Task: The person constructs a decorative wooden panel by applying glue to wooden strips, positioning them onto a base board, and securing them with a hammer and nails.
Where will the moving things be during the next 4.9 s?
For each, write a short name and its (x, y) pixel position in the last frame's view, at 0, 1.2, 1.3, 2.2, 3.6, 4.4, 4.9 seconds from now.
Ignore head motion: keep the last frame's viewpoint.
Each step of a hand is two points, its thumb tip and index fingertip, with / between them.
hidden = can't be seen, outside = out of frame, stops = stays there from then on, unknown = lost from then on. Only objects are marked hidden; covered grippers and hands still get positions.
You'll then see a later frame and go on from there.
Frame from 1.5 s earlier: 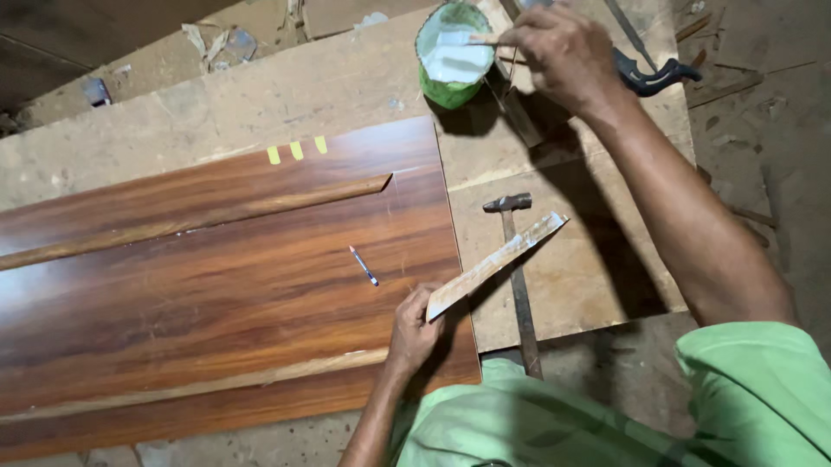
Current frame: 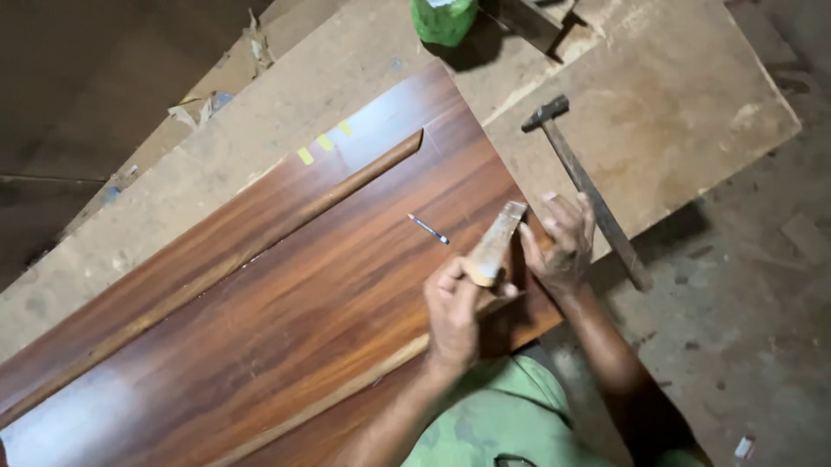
short mitred wooden strip: (496, 243) (487, 211) (482, 211) (463, 205) (466, 210) (470, 215) (466, 207)
left hand: (481, 270)/(494, 279) (449, 197)/(444, 168) (454, 200)/(451, 171) (436, 195)/(438, 167) (442, 206)/(455, 187) (486, 263)/(491, 231) (481, 265)/(485, 233)
right hand: (522, 219)/(548, 216) (490, 234)/(498, 205) (485, 236)/(494, 207) (462, 231)/(470, 206) (520, 305)/(524, 297) (524, 308)/(526, 295) (583, 211)/(603, 191)

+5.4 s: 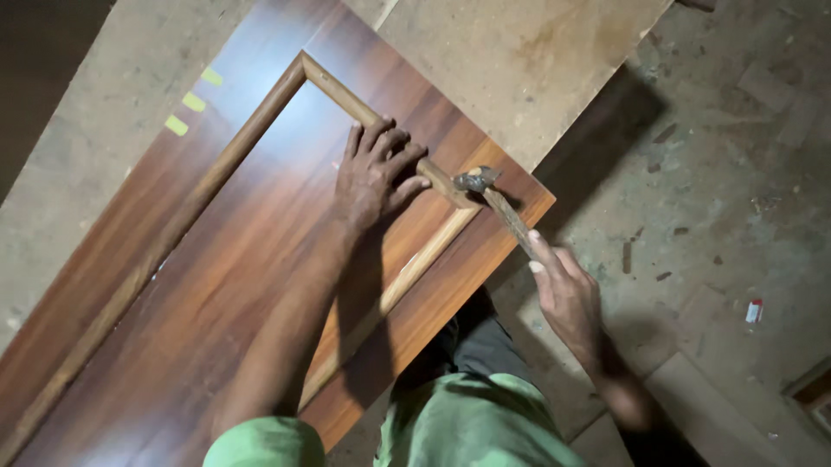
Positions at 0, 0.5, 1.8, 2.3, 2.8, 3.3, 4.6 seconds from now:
wooden-handled hammer: (531, 246) (533, 270) (547, 293) (520, 271) (511, 219) (429, 92) (381, 71)
left hand: (430, 185)/(421, 151) (428, 178)/(421, 145) (430, 176)/(420, 142) (432, 175)/(423, 142) (426, 173)/(413, 135) (375, 110)/(303, 84) (369, 99)/(307, 76)
right hand: (534, 266)/(534, 232) (535, 278)/(534, 247) (519, 275)/(521, 241) (527, 274)/(527, 240) (523, 235)/(541, 189) (475, 148)/(468, 113) (457, 135)/(444, 96)

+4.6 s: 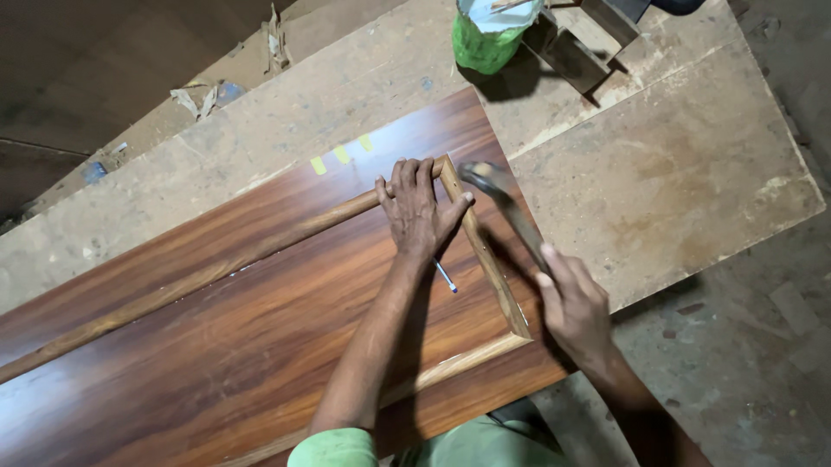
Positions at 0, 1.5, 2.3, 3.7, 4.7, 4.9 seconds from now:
wooden-handled hammer: (538, 249) (531, 241) (561, 289) (579, 395) (566, 393) (555, 390)
left hand: (472, 201)/(431, 162) (471, 199)/(433, 161) (455, 176)/(436, 161) (489, 250)/(467, 204) (488, 247)/(478, 214) (493, 249)/(482, 217)
right hand: (541, 274)/(547, 245) (530, 257)/(535, 225) (552, 294)/(548, 284) (566, 403)/(576, 371) (559, 407)/(567, 377) (556, 412)/(555, 383)

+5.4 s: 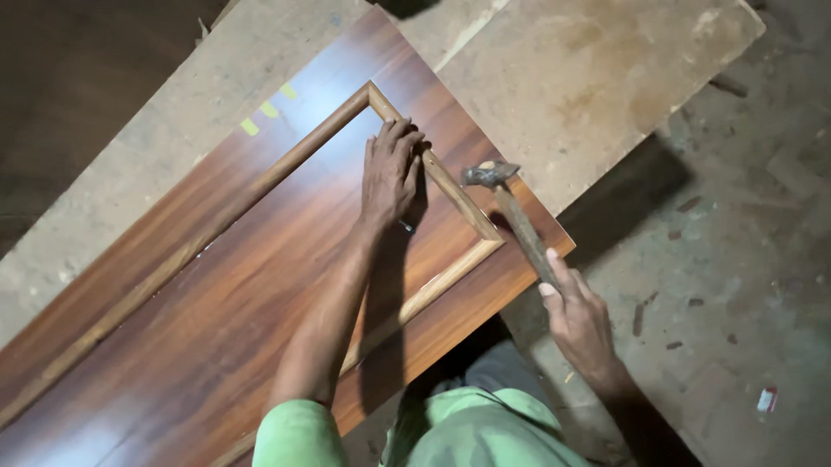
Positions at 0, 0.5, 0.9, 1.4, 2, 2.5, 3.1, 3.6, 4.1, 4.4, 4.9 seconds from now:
wooden-handled hammer: (540, 259) (522, 234) (540, 238) (512, 226) (549, 180) (573, 127) stops
hand saw with black handle: outside outside outside outside outside outside (451, 14) (415, 129) (401, 140) (398, 123) (401, 124)
left hand: (418, 156)/(419, 135) (416, 145)/(421, 135) (417, 148)/(422, 138) (419, 145)/(422, 136) (423, 153)/(419, 133) (390, 153)/(377, 130) (413, 213)/(411, 196) (419, 166)/(393, 111) (412, 190)/(378, 156) (405, 174)/(384, 130) (391, 163)/(389, 128)
right hand: (544, 287)/(551, 250) (526, 254)/(530, 222) (527, 254)/(533, 229) (528, 255)/(533, 230) (550, 193)/(564, 162) outside outside (498, 142)/(478, 108) (453, 158)/(456, 120) (453, 155)/(466, 121) (452, 159)/(470, 125)

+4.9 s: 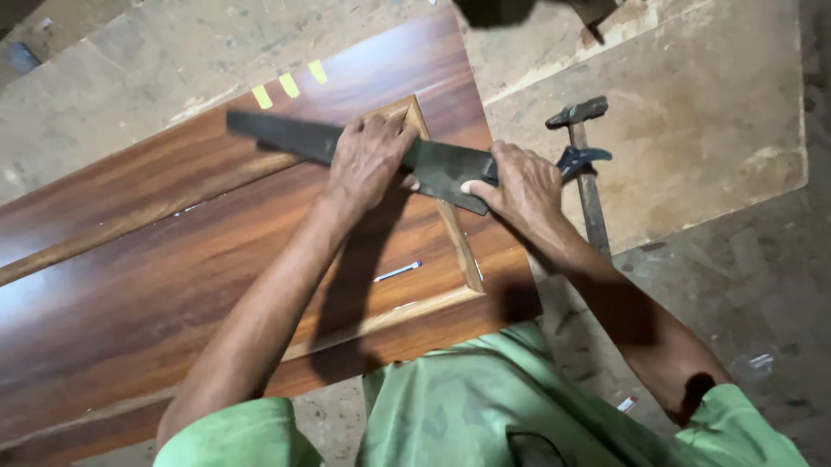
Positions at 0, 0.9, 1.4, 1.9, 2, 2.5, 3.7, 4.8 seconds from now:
wooden-handled hammer: (592, 211) (592, 211) (592, 211) (592, 211) (592, 211) (592, 211) (574, 181) (589, 218)
hand saw with black handle: (431, 163) (420, 184) (421, 184) (443, 213) (442, 205) outside (673, 30) (673, 30)
left hand: (405, 169)/(415, 134) (423, 213)/(385, 191) (414, 211)/(391, 196) (409, 246)/(401, 235) (404, 233)/(398, 222) (387, 107)/(359, 64) (383, 95)/(365, 69) (382, 89)/(364, 66)
right hand: (467, 190)/(498, 160) (458, 175)/(448, 130) (461, 185)/(463, 142) (476, 195)/(483, 184) (478, 195)/(486, 180) (786, 12)/outside (509, 175)/(485, 153) (514, 199)/(478, 163)

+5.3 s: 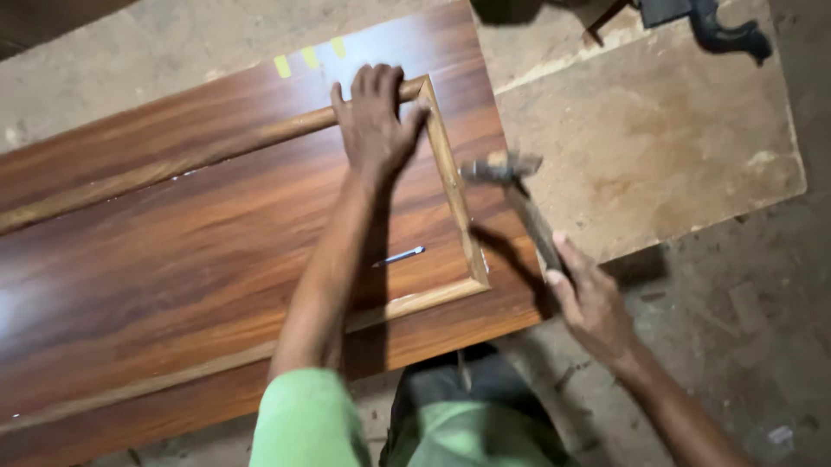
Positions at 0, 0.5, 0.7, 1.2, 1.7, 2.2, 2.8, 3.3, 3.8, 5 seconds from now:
wooden-handled hammer: (552, 253) (552, 244) (539, 249) (552, 257) (529, 251) (541, 247) (540, 256) (534, 249) (626, 188) (629, 189)
left hand: (428, 106)/(400, 72) (446, 125)/(411, 78) (445, 125)/(411, 79) (443, 124)/(411, 78) (443, 124)/(410, 79) (442, 124)/(411, 80) (443, 122)/(411, 78) (441, 118)/(411, 76) (427, 116)/(411, 82) (405, 115)/(409, 84)
right hand: (553, 272)/(557, 232) (551, 263)/(549, 226) (542, 265)/(535, 227) (540, 270)/(545, 240) (536, 267)/(535, 233) (545, 261)/(548, 229) (546, 265)/(547, 238) (539, 269)/(534, 235) (608, 212)/(612, 184) (519, 228)/(498, 201)

